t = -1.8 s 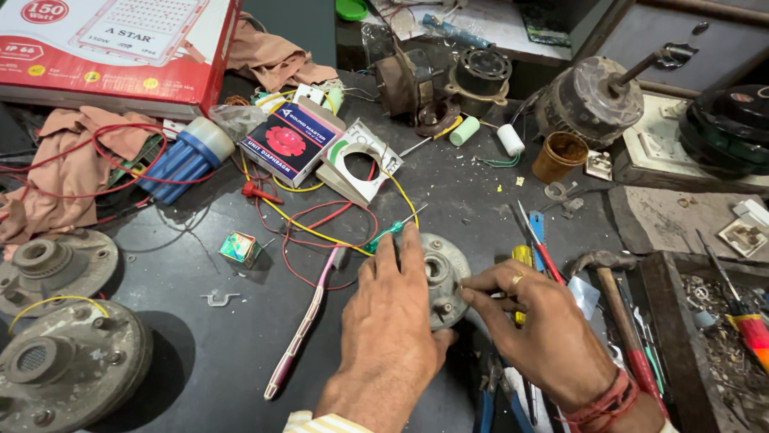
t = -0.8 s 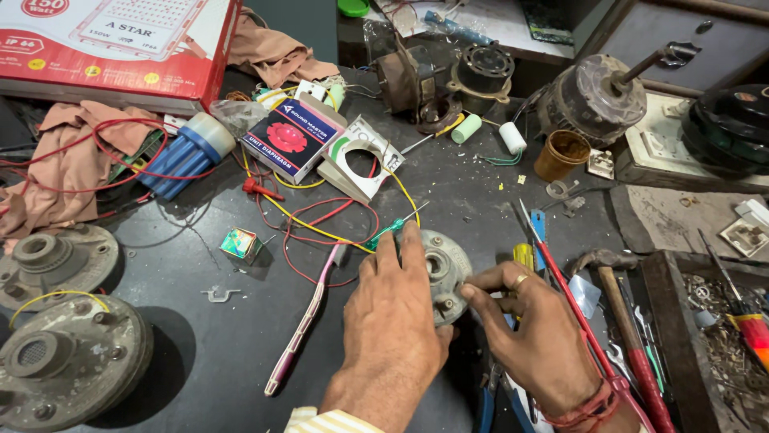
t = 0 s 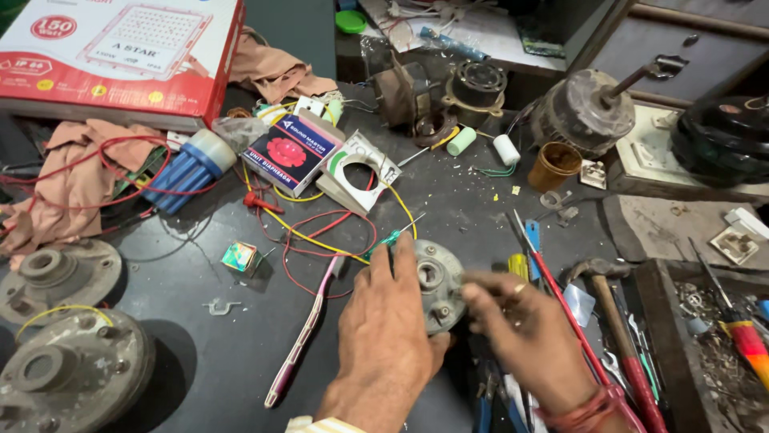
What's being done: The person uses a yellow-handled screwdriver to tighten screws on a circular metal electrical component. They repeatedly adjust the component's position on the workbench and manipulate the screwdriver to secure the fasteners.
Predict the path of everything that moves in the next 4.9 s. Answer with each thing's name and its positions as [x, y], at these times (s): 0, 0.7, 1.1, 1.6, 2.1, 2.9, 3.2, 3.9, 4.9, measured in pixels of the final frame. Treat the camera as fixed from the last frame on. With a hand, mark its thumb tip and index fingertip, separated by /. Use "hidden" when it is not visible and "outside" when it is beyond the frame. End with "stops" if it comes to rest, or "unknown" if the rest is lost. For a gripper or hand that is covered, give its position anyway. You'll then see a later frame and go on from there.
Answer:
yellow-handled screwdriver: [518, 269] [581, 214] [564, 220] [553, 222] [542, 225] [545, 227] [544, 228] [557, 237] [524, 256]
left hand: [440, 346]/[398, 232] [460, 337]/[396, 230] [460, 336]/[398, 233] [462, 337]/[401, 231] [461, 335]/[398, 231] [462, 337]/[399, 230] [460, 336]/[398, 230] [461, 335]/[398, 229] [437, 347]/[402, 232]
right hand: [471, 291]/[473, 272] [582, 223]/[635, 152] [562, 220]/[656, 151] [538, 225]/[622, 148] [567, 217]/[609, 158] [576, 218]/[602, 165] [582, 220]/[608, 174] [564, 207]/[613, 149] [504, 261]/[512, 231]

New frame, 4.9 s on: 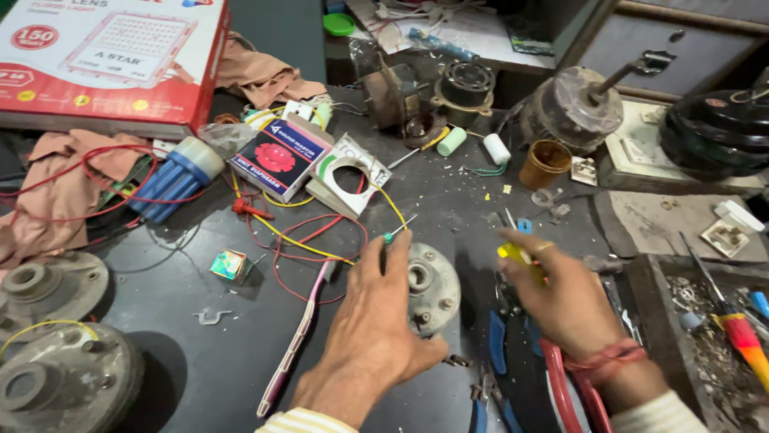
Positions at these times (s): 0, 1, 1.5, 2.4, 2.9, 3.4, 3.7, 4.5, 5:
round grey metal speaker driver unit: [425, 287] [408, 267] [402, 265] [407, 280] stops
yellow-handled screwdriver: [519, 257] [521, 317] stops
left hand: [433, 352]/[396, 236] [434, 306]/[378, 219] [430, 307]/[384, 220] [415, 335]/[402, 234] [414, 336]/[397, 234] [413, 333]/[395, 234] [412, 336]/[394, 234] stops
right hand: [500, 263]/[507, 232] [437, 312]/[436, 254] [421, 319]/[423, 266] [448, 283]/[440, 273] [428, 317]/[415, 297] [420, 317]/[415, 300] [417, 318]/[417, 308] [412, 314]/[421, 301] [410, 311]/[422, 306]

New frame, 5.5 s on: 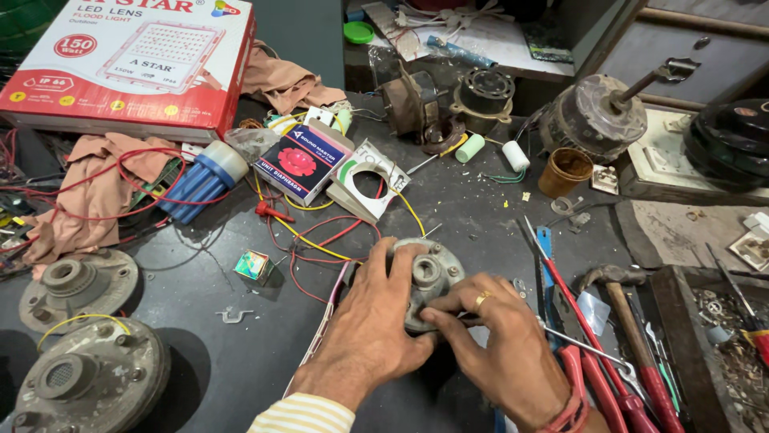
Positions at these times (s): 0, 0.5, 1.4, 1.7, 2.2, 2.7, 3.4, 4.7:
right hand: [432, 319]/[438, 310] [429, 319]/[440, 309] [431, 322]/[435, 309] [425, 318]/[441, 308] [426, 317]/[446, 314] [426, 317]/[439, 310] [447, 310]/[443, 298] [439, 327]/[437, 316]

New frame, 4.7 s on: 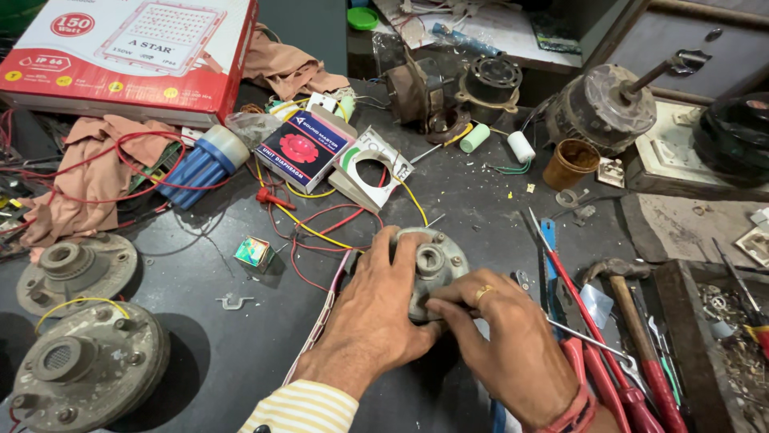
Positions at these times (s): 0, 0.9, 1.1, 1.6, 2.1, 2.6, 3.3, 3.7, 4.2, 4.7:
yellow-handled screwdriver: [550, 321] [550, 321] [550, 321] [550, 321] [550, 321] [550, 321] [550, 321] [550, 321] [550, 321] [519, 287]
left hand: [435, 331]/[420, 233] [434, 337]/[417, 233] [436, 334]/[419, 232] [437, 334]/[419, 232] [431, 332]/[420, 232] [433, 331]/[421, 234] [437, 333]/[418, 232] [428, 331]/[418, 232] [418, 328]/[424, 235] [440, 328]/[421, 230]
right hand: [441, 313]/[439, 301] [442, 304]/[445, 289] [443, 308]/[443, 292] [438, 312]/[445, 303] [434, 310]/[452, 306] [445, 317]/[438, 299] [435, 308]/[444, 300] [434, 307]/[442, 293] [428, 296]/[444, 297] [506, 299]/[514, 281]

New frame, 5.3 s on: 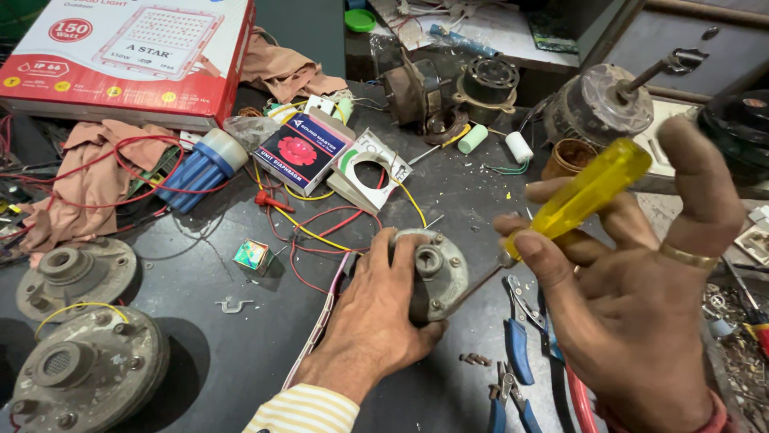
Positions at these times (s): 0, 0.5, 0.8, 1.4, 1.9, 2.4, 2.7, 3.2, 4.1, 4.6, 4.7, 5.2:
yellow-handled screwdriver: [556, 216] [535, 238] [526, 245] [518, 250] [534, 266] [503, 251] [507, 258] [459, 268] [431, 283] [436, 269] [421, 277] [446, 272]
left hand: [436, 335]/[417, 234] [438, 336]/[420, 234] [439, 336]/[420, 233] [437, 332]/[421, 236] [439, 336]/[422, 234] [434, 332]/[416, 237] [434, 335]/[414, 232] [422, 335]/[405, 247] [424, 335]/[408, 238] [421, 325]/[405, 235] [419, 330]/[405, 242] [423, 331]/[408, 236]
right hand: [529, 239]/[651, 133] [506, 259]/[598, 160] [501, 269]/[581, 167] [526, 265]/[567, 190] [522, 254]/[577, 178] [518, 252]/[553, 168] [504, 254]/[561, 173] [536, 276]/[491, 240] [475, 292]/[495, 272] [503, 278]/[496, 271] [462, 275]/[484, 266] [484, 281]/[489, 263]

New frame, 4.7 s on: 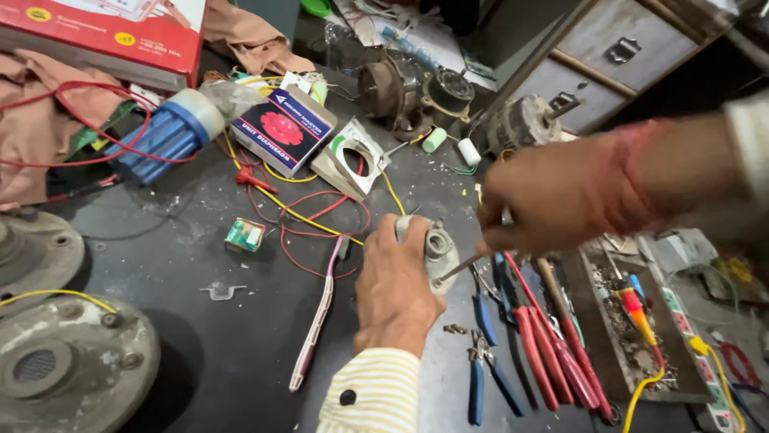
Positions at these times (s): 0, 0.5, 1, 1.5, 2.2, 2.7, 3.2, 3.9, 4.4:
round grey metal speaker driver unit: [436, 256] [438, 253] [436, 256] [436, 258] [452, 261] [457, 256] [446, 253] [440, 257] [442, 258]
yellow-handled screwdriver: [483, 250] [500, 246] [493, 252] [486, 250] [505, 256] [513, 258] [502, 259] [506, 247] [505, 245]
left hand: [438, 304]/[426, 228] [443, 305]/[430, 222] [439, 306]/[428, 231] [438, 300]/[429, 231] [457, 314]/[444, 233] [459, 308]/[444, 229] [453, 305]/[438, 226] [443, 305]/[433, 231] [448, 311]/[434, 235]
right hand: [497, 251]/[507, 245] [513, 256]/[509, 243] [509, 248]/[516, 239] [518, 268]/[523, 250] [509, 253]/[531, 247] [518, 246]/[548, 254] [520, 255]/[547, 252] [504, 269]/[515, 255] [483, 249]/[497, 228]

